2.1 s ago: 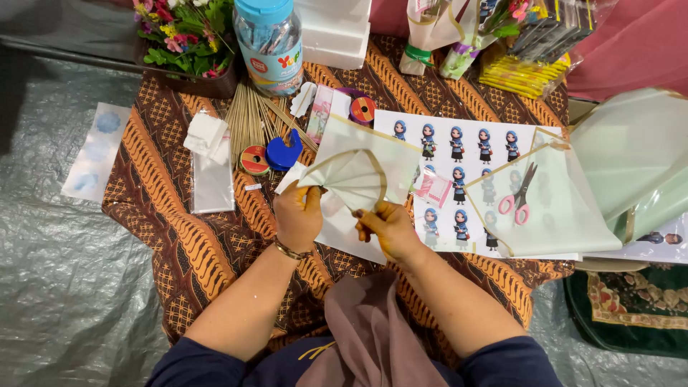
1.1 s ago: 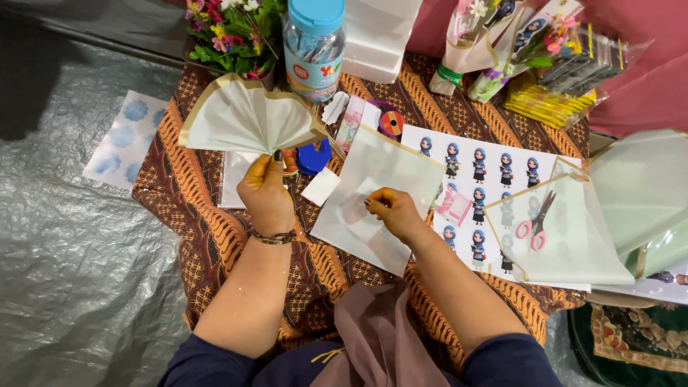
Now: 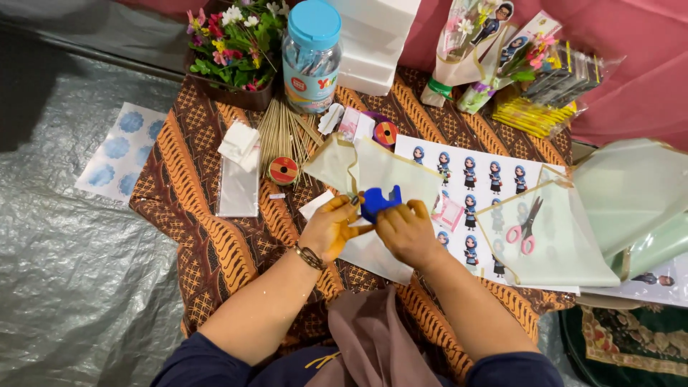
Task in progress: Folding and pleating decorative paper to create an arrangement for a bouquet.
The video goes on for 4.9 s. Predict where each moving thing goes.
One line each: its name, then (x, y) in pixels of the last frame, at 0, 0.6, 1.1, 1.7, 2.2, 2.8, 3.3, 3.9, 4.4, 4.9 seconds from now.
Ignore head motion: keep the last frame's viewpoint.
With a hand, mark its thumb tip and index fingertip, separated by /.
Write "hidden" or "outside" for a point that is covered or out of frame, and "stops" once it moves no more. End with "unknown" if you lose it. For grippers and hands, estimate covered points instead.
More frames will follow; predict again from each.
pleated pale green paper fan with gold edge: (338, 166) (383, 195) (393, 229) (349, 161) (367, 192) (319, 160) (295, 138) (302, 149) (299, 154) (308, 169)
blue tape dispenser: (378, 203) (379, 230) (369, 248) (368, 232) (368, 233) (352, 217) (347, 207) (357, 216) stops
left hand: (361, 199)/(353, 202) (383, 218)/(383, 213) (379, 239)/(377, 244) (363, 192)/(363, 196) (357, 209)/(363, 204) (329, 187)/(335, 185) (320, 171)/(326, 173) (330, 177)/(334, 182) (328, 180)/(330, 184) (335, 197)/(332, 198)
right hand: (381, 216)/(379, 217) (412, 212)/(419, 195) (396, 252)/(389, 238) (365, 248)/(369, 247) (369, 248)/(374, 248) (373, 247)/(377, 253) (372, 240)/(376, 254) (363, 241)/(366, 254) (364, 248)/(366, 256) (361, 247)/(366, 262)

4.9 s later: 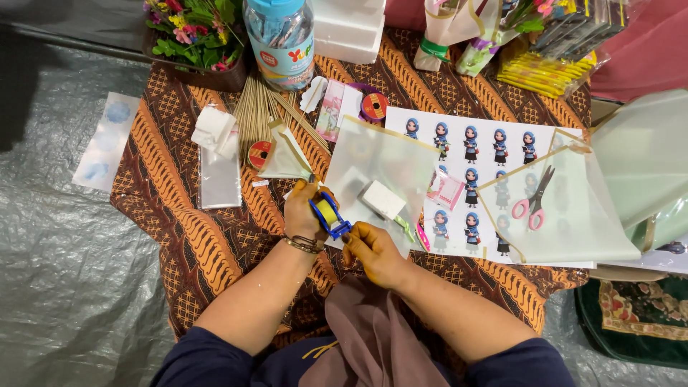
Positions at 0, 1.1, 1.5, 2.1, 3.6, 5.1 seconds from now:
pleated pale green paper fan with gold edge: (285, 156) (327, 129) (384, 159) (390, 158) (406, 171) (406, 170)
blue tape dispenser: (328, 215) (333, 196) stops
left hand: (317, 184)/(314, 185) (320, 165)/(321, 166) (362, 194)/(364, 189) (362, 196)/(366, 187) (366, 206)/(372, 195) (358, 200)/(365, 196)
right hand: (344, 238)/(351, 253) (367, 228)/(371, 232) (369, 210)/(375, 216) (363, 200)/(372, 211) (358, 196)/(366, 200) (365, 195)/(361, 207)

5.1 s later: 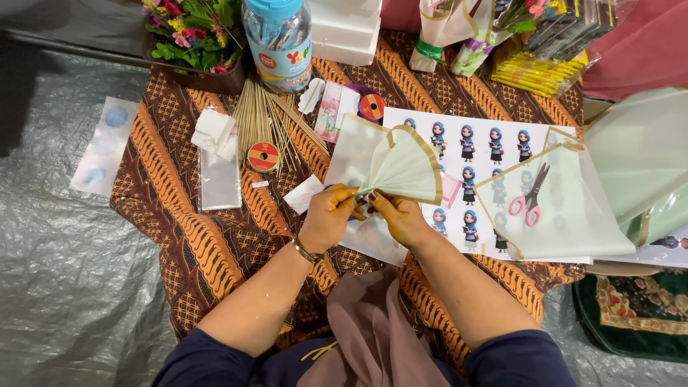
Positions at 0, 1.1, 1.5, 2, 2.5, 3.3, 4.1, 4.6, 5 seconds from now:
pleated pale green paper fan with gold edge: (404, 168) (394, 161) (392, 173) (412, 202) (411, 216) (417, 224) (395, 183) (394, 183) (401, 186)
left hand: (358, 197)/(364, 194) (358, 199)/(363, 195) (349, 190)/(356, 204) (362, 204)/(360, 226) (361, 211)/(362, 224) (370, 219)/(356, 218) (362, 208)/(362, 217) (365, 209)/(364, 222) (368, 213)/(363, 216)
right hand: (365, 193)/(360, 205) (358, 191)/(363, 195) (350, 196)/(340, 203) (368, 207)/(353, 196) (377, 221)/(357, 211) (380, 225)/(382, 215) (365, 227)/(362, 208) (349, 224)/(356, 207) (370, 221)/(374, 212)

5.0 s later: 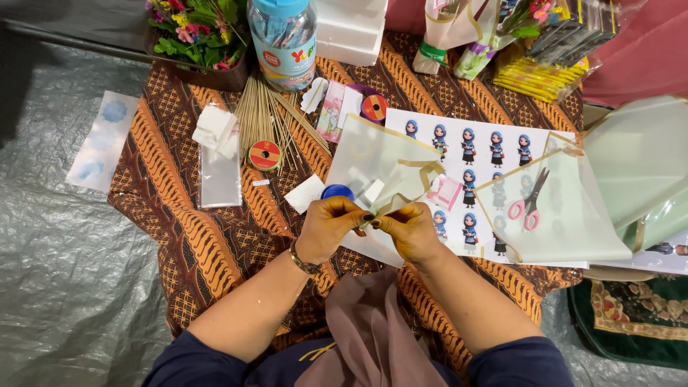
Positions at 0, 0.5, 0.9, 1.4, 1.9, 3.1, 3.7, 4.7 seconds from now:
pleated pale green paper fan with gold edge: (404, 187) (392, 186) (394, 192) (399, 186) (398, 193) (366, 183) (371, 169) (386, 170)
left hand: (371, 214)/(366, 217) (373, 219)/(364, 222) (368, 221)/(365, 227) (370, 221)/(360, 228) (371, 227)/(364, 237) (361, 219)/(366, 231) (378, 234)/(373, 222) (360, 205)/(354, 214)
right hand: (372, 221)/(377, 212) (363, 228)/(368, 222) (369, 233)/(365, 222) (369, 229)/(373, 217) (371, 239)/(373, 213) (365, 224)/(376, 223) (371, 210)/(383, 211) (359, 214)/(362, 202)

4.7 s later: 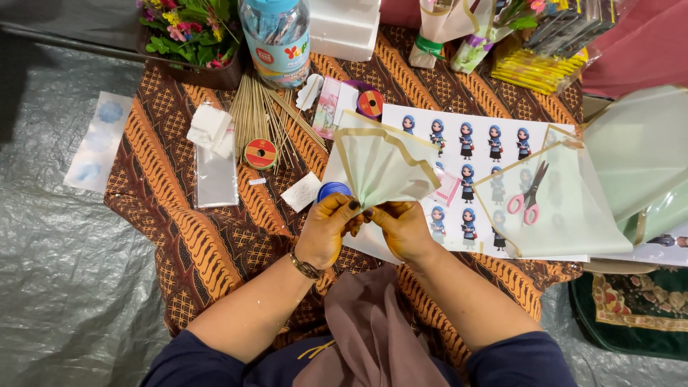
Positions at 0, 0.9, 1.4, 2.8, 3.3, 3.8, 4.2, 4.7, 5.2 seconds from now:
pleated pale green paper fan with gold edge: (382, 167) (410, 238) (407, 238) (359, 214) (343, 214) (349, 218) (334, 202) (358, 171) (344, 172)
left hand: (356, 202)/(350, 211) (370, 231)/(355, 225) (376, 229)/(366, 224) (362, 208)/(354, 208) (358, 210)/(349, 206) (358, 214)/(351, 205) (368, 222)/(363, 203) (377, 206)/(367, 196) (370, 215)/(370, 204)
right hand: (355, 211)/(358, 199) (364, 222)/(359, 203) (382, 237)/(375, 230) (371, 220)/(370, 215) (370, 209)/(368, 201) (371, 207)/(374, 203) (360, 202)/(363, 203) (365, 208)/(368, 213) (362, 214)/(371, 220)

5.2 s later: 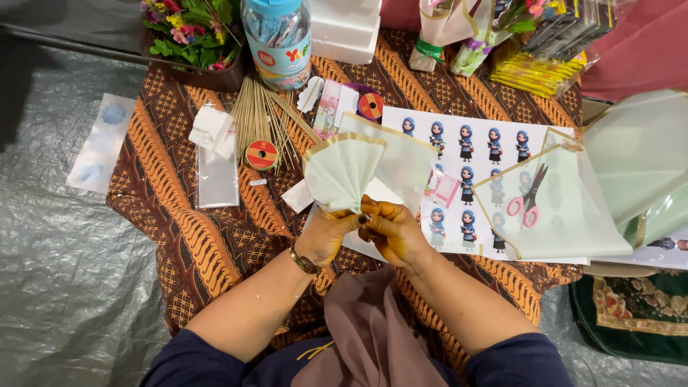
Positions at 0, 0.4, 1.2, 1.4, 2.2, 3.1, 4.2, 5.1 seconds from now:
pleated pale green paper fan with gold edge: (344, 172) (354, 188) (392, 199) (393, 209) (399, 246) (403, 288) (401, 268) (402, 235)
left hand: (370, 215)/(370, 204) (364, 206)/(374, 206) (373, 230)/(368, 243) (371, 237)/(363, 247) (364, 266)/(348, 272) (364, 287)/(353, 291) (350, 279)/(359, 288) (366, 257)/(363, 266)
right hand: (362, 213)/(370, 219) (417, 185)/(418, 165) (415, 200)/(417, 195) (423, 198)/(417, 166) (416, 205)/(404, 187) (416, 213)/(403, 214) (397, 227)/(385, 227) (429, 198)/(423, 181)

